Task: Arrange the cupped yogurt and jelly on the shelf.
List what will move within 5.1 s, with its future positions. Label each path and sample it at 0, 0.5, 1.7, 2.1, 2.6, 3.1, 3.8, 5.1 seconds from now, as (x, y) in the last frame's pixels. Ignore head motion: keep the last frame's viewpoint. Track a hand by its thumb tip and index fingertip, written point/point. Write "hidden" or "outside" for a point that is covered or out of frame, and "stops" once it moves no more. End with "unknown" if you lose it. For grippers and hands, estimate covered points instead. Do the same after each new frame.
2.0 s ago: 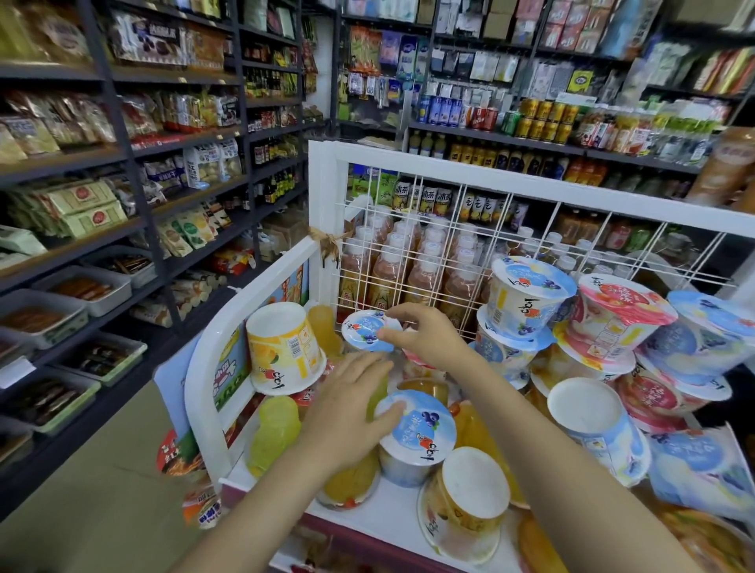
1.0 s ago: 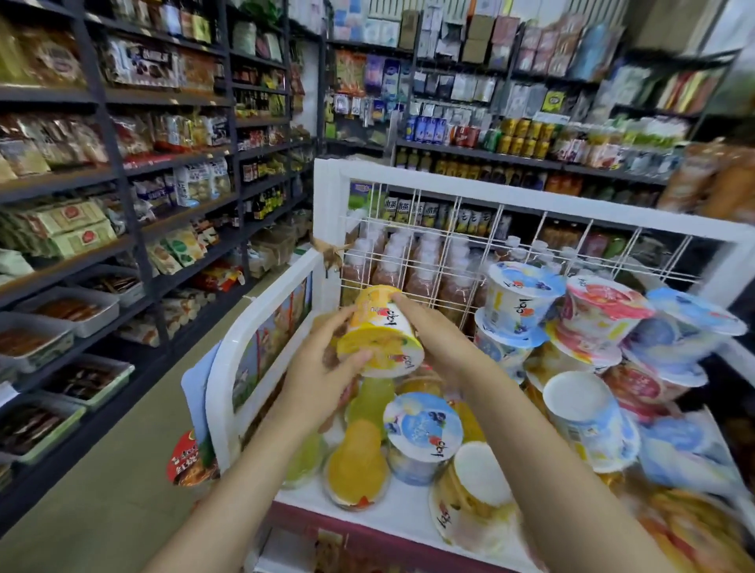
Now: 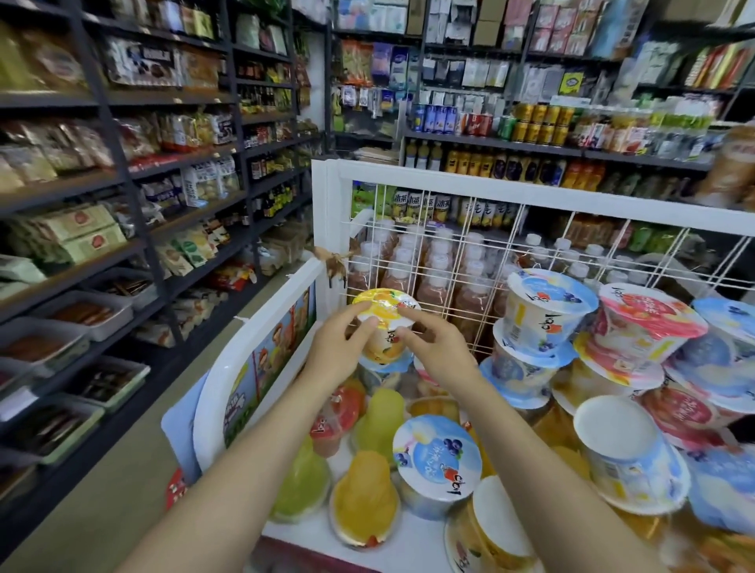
blueberry yogurt cup: (435, 466) (428, 458) (451, 342) stops
blueberry yogurt cup: (630, 451) (630, 451) (630, 451) (630, 451) (630, 451) (609, 436) (641, 405) (386, 283)
left hand: (373, 317)/(372, 301) (414, 464)/(406, 394) (415, 345)/(407, 306) (403, 345)/(396, 305) (416, 342)/(409, 309) (558, 476)/(537, 426) (626, 460)/(642, 447) (380, 295)/(365, 252)
right hand: (398, 327)/(397, 307) (413, 478)/(410, 405) (467, 376)/(463, 347) (445, 374)/(451, 336) (487, 381)/(490, 350) (586, 466)/(615, 395) (669, 397)/(703, 374) (393, 297)/(425, 245)

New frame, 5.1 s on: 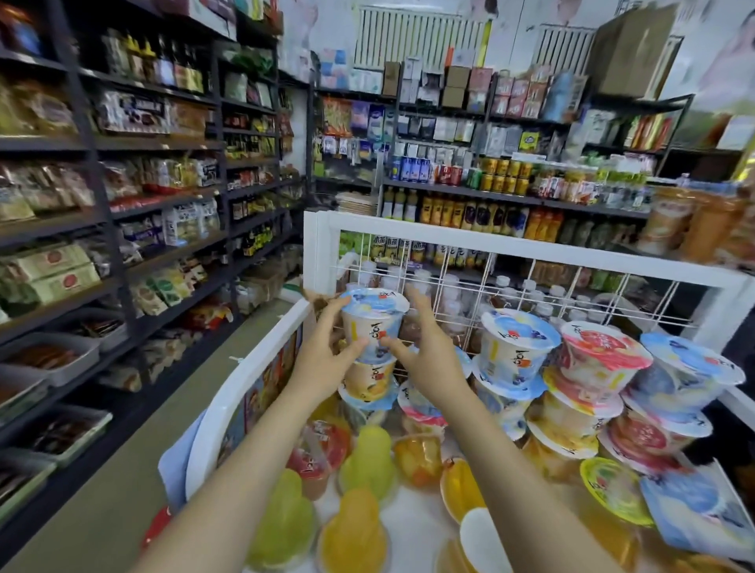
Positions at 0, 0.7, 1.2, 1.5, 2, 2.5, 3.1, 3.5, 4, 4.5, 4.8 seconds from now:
yellow yogurt cup: (478, 548) (478, 548) (473, 572) (473, 568) (494, 450) (465, 385) (446, 344) (439, 334) stops
left hand: (368, 334)/(354, 294) (377, 356)/(353, 303) (438, 495)/(417, 471) (447, 495)/(424, 466) (466, 468)/(438, 424) (463, 387)/(449, 353) (412, 343)/(413, 316) (399, 347)/(383, 308) (387, 374)/(369, 320) (379, 403)/(364, 357) (379, 404)/(364, 358)
right hand: (380, 336)/(408, 287) (412, 352)/(421, 311) (455, 529)/(455, 513) (454, 565)/(456, 508) (518, 447)/(520, 408) (473, 400)/(511, 344) (460, 360)/(473, 333) (453, 372)/(451, 328) (445, 412)/(457, 395) (406, 419)/(444, 384) (403, 421)/(441, 383)

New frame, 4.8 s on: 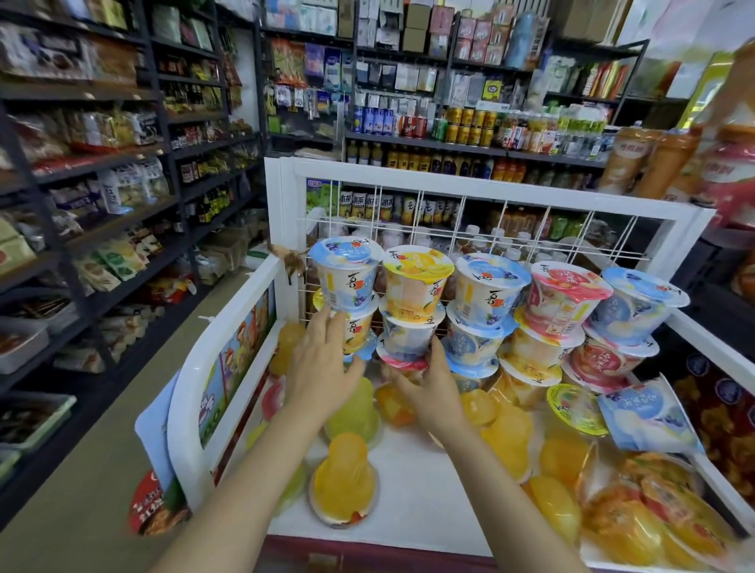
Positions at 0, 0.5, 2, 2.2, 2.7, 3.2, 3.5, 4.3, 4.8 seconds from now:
light blue yogurt cup: (648, 417) (632, 410) (720, 301) (705, 255) (658, 257) (669, 257) stops
green jelly cup with green lid: (576, 412) (576, 412) (576, 412) (576, 412) (576, 412) (576, 412) (574, 406) (566, 409) (585, 381)
left hand: (361, 354)/(342, 311) (536, 409)/(523, 378) (719, 332)/(680, 277) (679, 278)/(670, 228) (608, 301)/(591, 269) (619, 321)/(614, 281) (584, 430)/(547, 395) (526, 440)/(518, 398) (545, 459)/(514, 404)
right hand: (385, 368)/(419, 329) (604, 392)/(617, 367) (699, 330)/outside (683, 276)/outside (636, 281)/(680, 264) (654, 326)/(692, 301) (579, 413)/(586, 394) (562, 425)/(585, 387) (563, 398)/(597, 361)

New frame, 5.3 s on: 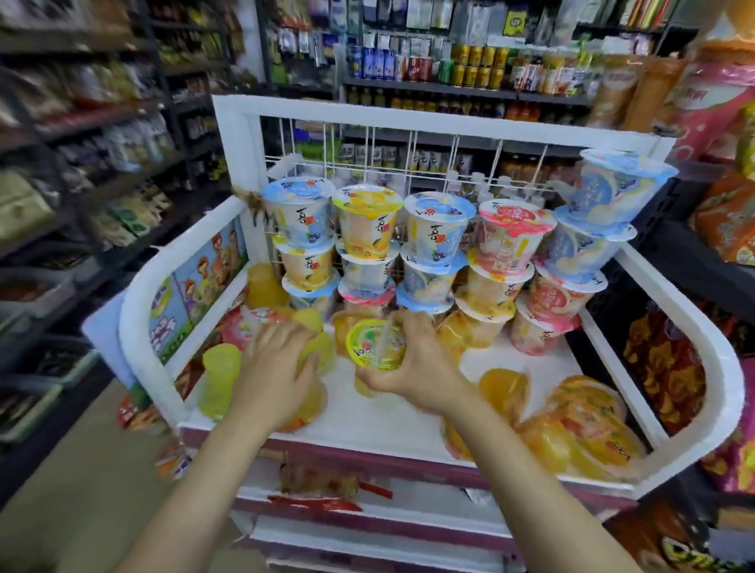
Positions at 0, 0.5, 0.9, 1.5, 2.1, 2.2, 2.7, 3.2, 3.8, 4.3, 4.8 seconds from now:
green jelly cup with green lid: (375, 347) (346, 357) (350, 356) (348, 359) (345, 359) (345, 359) (343, 354) hidden hidden (335, 354) (335, 354)
tall orange jelly cup with red lid: (430, 381) (430, 381) (431, 376) (421, 352) (394, 397) (396, 398) (383, 398) (383, 405) stops
tall orange jelly cup with red lid: (402, 346) (402, 346) (402, 346) (402, 346) (402, 346) (402, 346) (402, 346) (403, 342) (422, 319) (430, 317) (437, 320)
left hand: (320, 353)/(316, 338) (330, 363)/(323, 341) (354, 371)/(350, 334) (357, 368)/(351, 331) (356, 371)/(351, 332) (356, 371)/(350, 333) (353, 361)/(350, 325) (392, 373)/(374, 322) (393, 372)/(377, 325) (435, 305)/(423, 281) (452, 338)/(433, 273)
right hand: (359, 373)/(389, 316) (378, 352)/(394, 322) (415, 365)/(443, 333) (416, 357)/(433, 336) (384, 382)/(414, 376) (386, 382)/(415, 365) (373, 388)/(401, 372) (409, 331)/(424, 307) (429, 323)/(452, 330) (434, 336)/(472, 283) (449, 325)/(463, 302)

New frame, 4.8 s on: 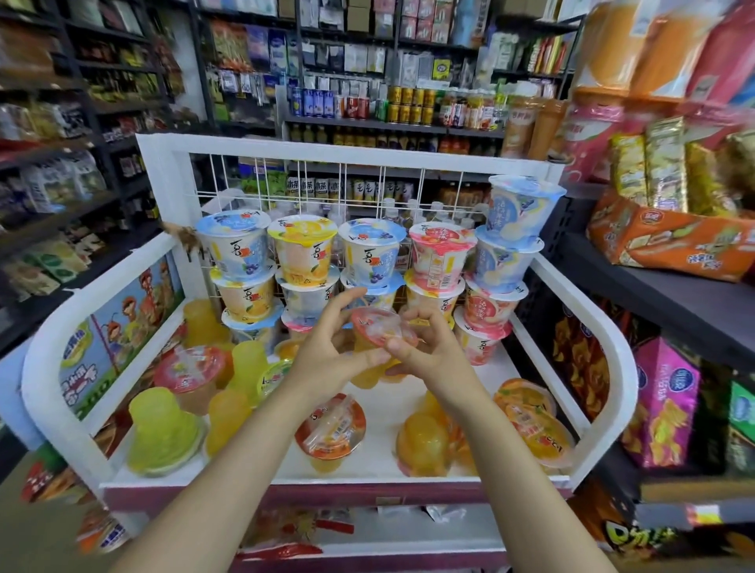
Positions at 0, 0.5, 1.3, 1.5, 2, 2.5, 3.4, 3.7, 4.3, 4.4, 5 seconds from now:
green jelly cup with green lid: (277, 382) (284, 384) (294, 387) (293, 384) (297, 385) (288, 385) stops
tall orange jelly cup with red lid: (330, 431) (330, 431) (328, 428) (329, 425) (340, 421) (347, 446) stops
tall orange jelly cup with red lid: (379, 339) (385, 339) (382, 365) stops
small orange jelly cup: (430, 406) (430, 406) (430, 406) (430, 406) (430, 406) (449, 400) (436, 368) stops
small orange jelly cup: (486, 445) (486, 445) (486, 445) (486, 445) (486, 445) (486, 445) (486, 445) (485, 449) (469, 410) (466, 411) (475, 417)
left hand: (390, 354)/(368, 294) (365, 361)/(345, 298) (303, 390)/(304, 362) (302, 392)/(304, 363) (305, 384)/(303, 365) (423, 396)/(405, 347) (416, 384)/(405, 352) (417, 389)/(405, 352) (413, 387)/(405, 352) stops
right hand: (386, 341)/(400, 319) (364, 338)/(389, 312) (322, 421)/(338, 383) (298, 452)/(329, 386) (319, 433)/(354, 375) (452, 394)/(445, 372) (423, 386)/(428, 344) (449, 428)/(449, 390) (452, 417)/(462, 403) (453, 421)/(463, 407) (410, 433)/(427, 401)

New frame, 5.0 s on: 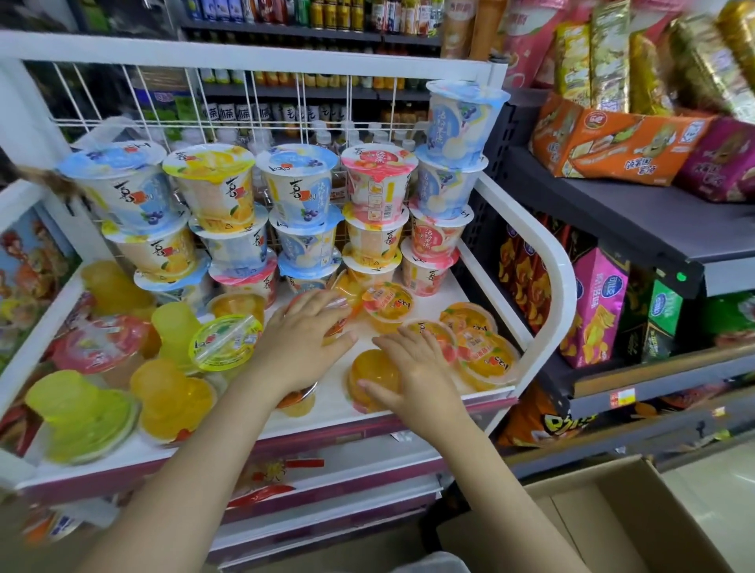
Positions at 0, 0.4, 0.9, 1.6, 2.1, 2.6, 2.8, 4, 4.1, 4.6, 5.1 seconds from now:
small orange jelly cup: (374, 379) (371, 368) (424, 327) (375, 362) (348, 369) (346, 375) (340, 352) (340, 352) (340, 352) (340, 352) hidden
small orange jelly cup: (467, 321) (467, 321) (467, 321) (467, 321) (467, 321) (467, 321) (467, 321) (440, 280) (443, 284) (448, 302) (445, 308)
left hand: (357, 327)/(353, 299) (351, 322)/(351, 302) (355, 316)/(353, 305) (333, 332)/(337, 309) (334, 339)/(337, 313) (335, 339)/(340, 317) (343, 331)/(343, 315) (443, 287)/(432, 265) (437, 279)/(435, 269) (424, 296)/(432, 283) (420, 334)/(404, 298)
right hand: (364, 374)/(379, 340) (352, 388)/(369, 333) (408, 313)/(434, 298) (365, 368)/(385, 345) (345, 387)/(363, 362) (353, 363)/(362, 350) (399, 333)/(413, 320) (476, 271)/(476, 279) (472, 273)/(477, 268) (432, 314)/(457, 275) (452, 309)/(443, 293)

